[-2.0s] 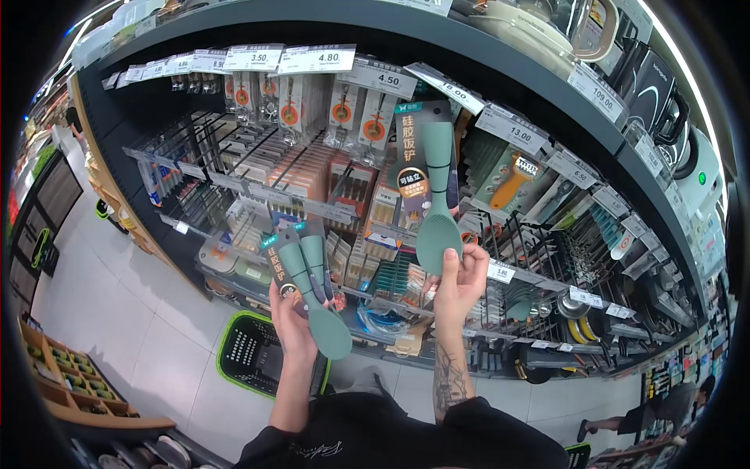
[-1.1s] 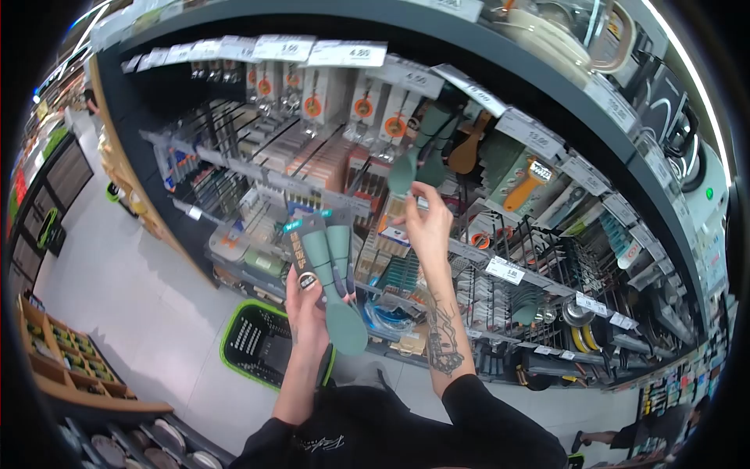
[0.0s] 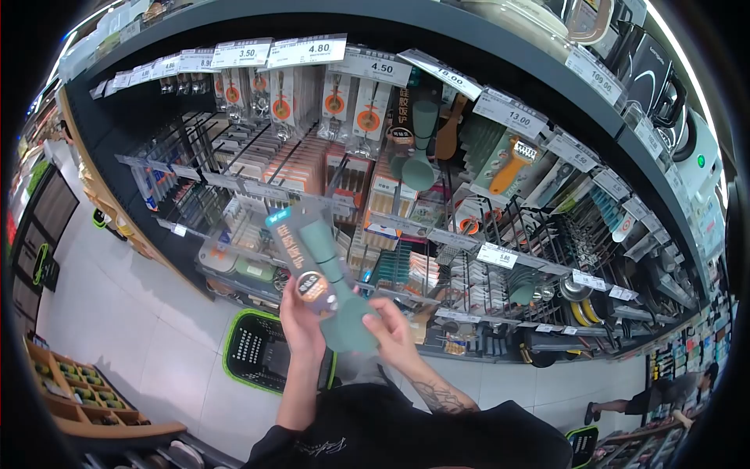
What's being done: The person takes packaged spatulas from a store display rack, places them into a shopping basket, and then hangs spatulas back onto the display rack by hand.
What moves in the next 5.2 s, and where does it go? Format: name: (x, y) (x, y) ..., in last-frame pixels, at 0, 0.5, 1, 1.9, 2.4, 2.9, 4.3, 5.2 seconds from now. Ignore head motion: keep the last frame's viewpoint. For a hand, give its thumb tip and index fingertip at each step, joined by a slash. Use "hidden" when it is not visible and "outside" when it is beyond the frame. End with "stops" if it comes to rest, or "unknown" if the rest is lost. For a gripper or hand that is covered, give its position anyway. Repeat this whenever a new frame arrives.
green silicone spatula on card: (327, 276) (445, 172) (433, 152) (407, 149) (413, 138) hidden (414, 149) hidden
green silicone spatula on card: (327, 271) (326, 285) (331, 287) (365, 281) (362, 256) (415, 178) (382, 126) (407, 160)
left hand: (288, 290)/(300, 270) (309, 299)/(304, 274) (320, 303)/(313, 276) (353, 303)/(346, 274) (348, 278)/(339, 247) (404, 195)/(401, 172) (358, 127)/(367, 105) (336, 175)/(328, 155)
right hand: (369, 315)/(367, 308) (481, 220)/(480, 216) (453, 186)/(451, 184) (418, 124)/(446, 102) (419, 113)/(442, 95) (430, 125)/(445, 97) (422, 124)/(444, 101) (411, 379)/(409, 374)

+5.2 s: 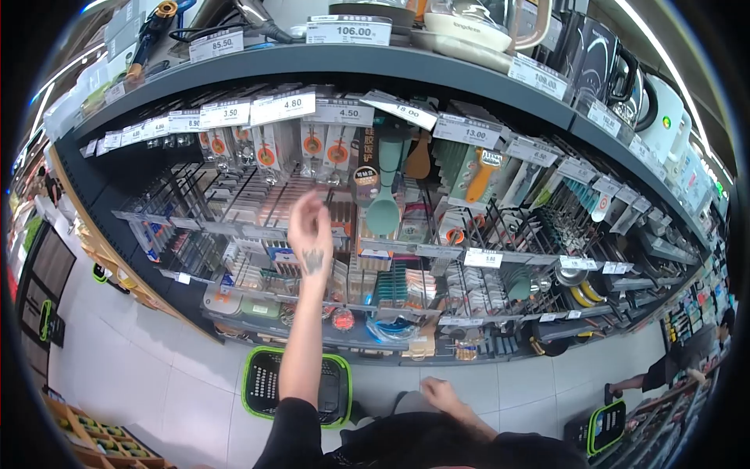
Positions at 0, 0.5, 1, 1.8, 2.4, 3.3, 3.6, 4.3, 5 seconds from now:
left hand: (323, 212)/(314, 195) outside outside outside outside (224, 442)/(228, 445) (221, 429)/(223, 431) (195, 399)/(198, 400) unknown
right hand: (425, 386)/(422, 383) (463, 435)/(467, 434) (434, 414)/(433, 417) (362, 449)/(365, 447) (352, 452)/(350, 451) (301, 423)/(303, 425) (312, 415)/(314, 416) (256, 402)/(258, 405) (299, 441)/(300, 441)

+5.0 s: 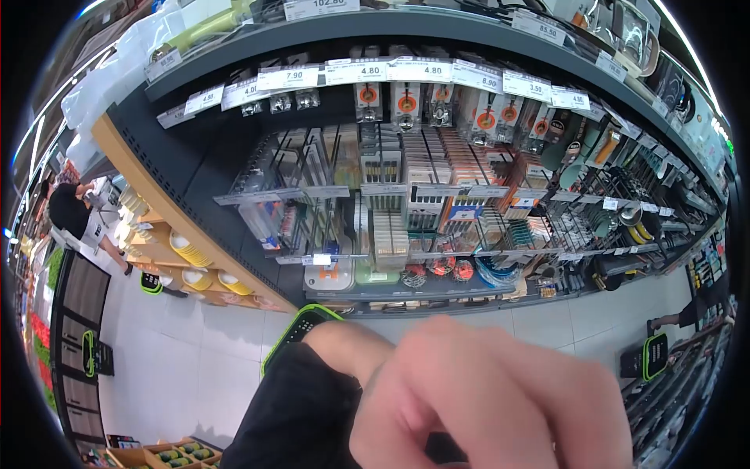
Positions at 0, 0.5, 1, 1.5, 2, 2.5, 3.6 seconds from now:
left hand: outside outside outside outside (285, 429)/(310, 433) (321, 430)/(305, 433) (350, 339)/(351, 337)
right hand: (453, 396)/(451, 396) (453, 386)/(453, 385) (445, 386)/(446, 387) (445, 387)/(446, 388) (337, 396)/(344, 398) (436, 369)/(436, 370) (437, 389)/(441, 388)

